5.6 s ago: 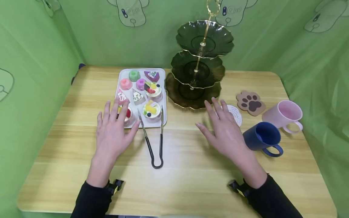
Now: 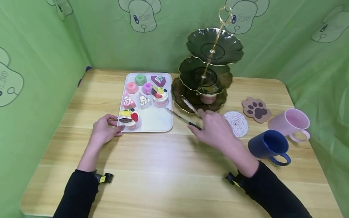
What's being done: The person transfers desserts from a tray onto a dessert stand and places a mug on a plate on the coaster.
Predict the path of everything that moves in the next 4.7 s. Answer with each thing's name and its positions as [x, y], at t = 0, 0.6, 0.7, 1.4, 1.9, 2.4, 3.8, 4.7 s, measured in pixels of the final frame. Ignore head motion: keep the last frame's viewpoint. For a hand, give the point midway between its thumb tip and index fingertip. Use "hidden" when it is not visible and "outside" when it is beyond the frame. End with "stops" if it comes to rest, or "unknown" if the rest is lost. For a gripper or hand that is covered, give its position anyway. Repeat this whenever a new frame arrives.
metal tongs with black handle: [192, 119] [174, 108] [174, 108] [175, 111] [189, 115] [202, 114] [207, 118] [153, 129]
cupcake with mixed fruit and chocolate: [160, 97] [160, 96] [159, 96] [158, 96] [172, 98] [187, 97] [190, 93] [190, 93]
right hand: [195, 120] [179, 112] [179, 112] [179, 115] [192, 120] [205, 119] [211, 127] [156, 131]

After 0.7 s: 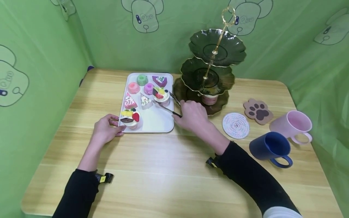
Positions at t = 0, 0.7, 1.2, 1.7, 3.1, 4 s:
metal tongs with black handle: [176, 108] [176, 111] [190, 116] [203, 115] [209, 119] [154, 130]
cupcake with mixed fruit and chocolate: [161, 96] [160, 97] [173, 99] [188, 98] [192, 94] [192, 94]
right hand: [180, 112] [181, 116] [194, 121] [207, 120] [212, 128] [157, 132]

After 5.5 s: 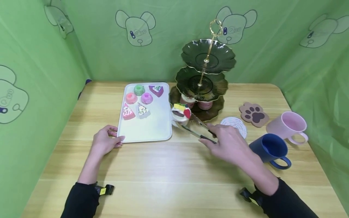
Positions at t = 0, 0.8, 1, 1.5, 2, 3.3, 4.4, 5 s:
metal tongs with black handle: [202, 132] [217, 122] [217, 121] [217, 121] [212, 133] [156, 120] [227, 108] [226, 92]
cupcake with strawberry and chocolate: [181, 114] [200, 110] stops
white cake slice: [143, 111] [143, 111] [143, 111] [143, 111] [143, 111] [143, 111] [208, 88] [211, 80]
right hand: [203, 131] [221, 129] [220, 127] [218, 123] [213, 138] [162, 125] [228, 116] [229, 99]

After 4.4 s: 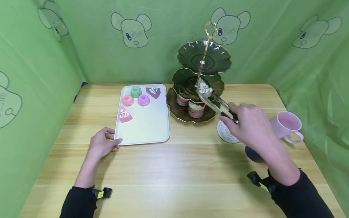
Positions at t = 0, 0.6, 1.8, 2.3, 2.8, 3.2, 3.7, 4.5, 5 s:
metal tongs with black handle: [223, 108] [222, 93] [195, 119] [167, 103] [161, 101] [162, 101] [174, 96] [200, 93] [201, 94]
white cake slice: [204, 89] [208, 81] stops
purple cake slice: [153, 92] [153, 92] [153, 92] [153, 92] [153, 92] [154, 92] [158, 81] [186, 78] [186, 80]
right hand: [225, 117] [225, 100] [197, 120] [172, 107] [164, 107] [166, 108] [179, 103] [205, 102] [207, 103]

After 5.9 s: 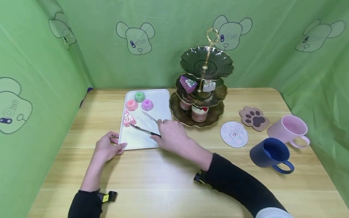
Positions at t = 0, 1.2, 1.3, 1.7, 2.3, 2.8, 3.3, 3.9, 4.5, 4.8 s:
metal tongs with black handle: [153, 127] [151, 127] [157, 126] [192, 116] [219, 110] [218, 107] [216, 114] [164, 120] [157, 114] [158, 114]
pink cake slice: [129, 120] [136, 118] [140, 115] [171, 94] [201, 92] stops
right hand: [158, 131] [156, 132] [160, 130] [193, 117] [223, 116] [219, 112] [216, 118] [169, 127] [162, 119] [162, 120]

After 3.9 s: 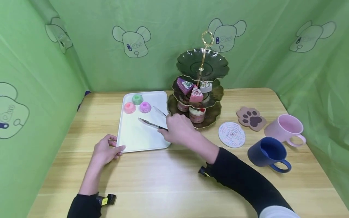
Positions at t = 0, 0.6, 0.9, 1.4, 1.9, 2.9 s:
metal tongs with black handle: [162, 122] [155, 115] [155, 116] [172, 115] [240, 92] [230, 69]
purple round mini cake: [145, 107] [145, 107] [145, 108] [151, 100] [210, 68] [210, 59]
right hand: [166, 129] [159, 121] [160, 122] [175, 121] [239, 98] [234, 78]

